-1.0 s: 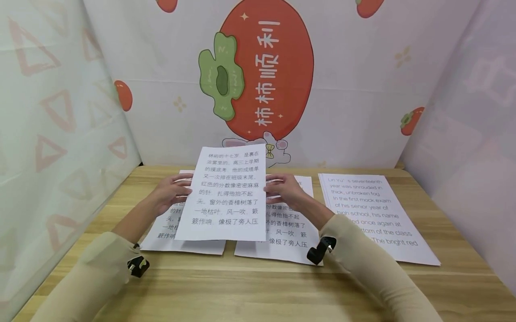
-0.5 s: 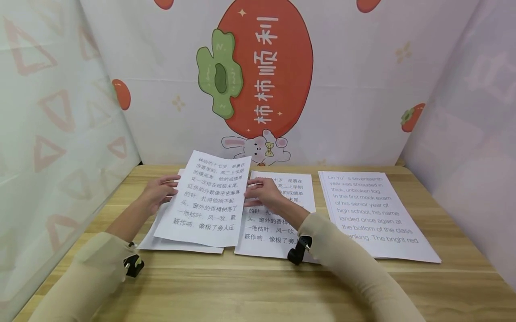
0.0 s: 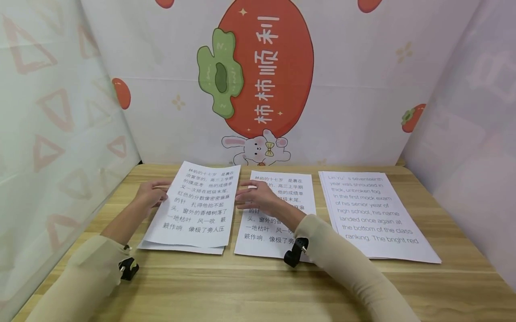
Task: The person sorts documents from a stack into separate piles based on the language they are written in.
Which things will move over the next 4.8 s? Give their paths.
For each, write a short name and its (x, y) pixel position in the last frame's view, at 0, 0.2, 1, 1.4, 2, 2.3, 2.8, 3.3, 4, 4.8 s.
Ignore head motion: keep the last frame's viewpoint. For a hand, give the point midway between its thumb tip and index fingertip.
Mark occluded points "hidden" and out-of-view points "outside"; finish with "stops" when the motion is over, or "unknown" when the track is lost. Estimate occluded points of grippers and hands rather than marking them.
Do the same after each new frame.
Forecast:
white sheet with Chinese text: (278, 211) (278, 211) (278, 211) (278, 211) (278, 211) (280, 212) (279, 214) (276, 215) (249, 195) (205, 199)
left hand: (167, 190) (167, 191) (214, 188) (231, 190) (238, 191) (238, 191) (245, 198) (246, 197) (217, 177) (176, 178)
right hand: (239, 190) (240, 190) (284, 188) (315, 187) (322, 191) (322, 192) (316, 193) (310, 197) (285, 178) (244, 182)

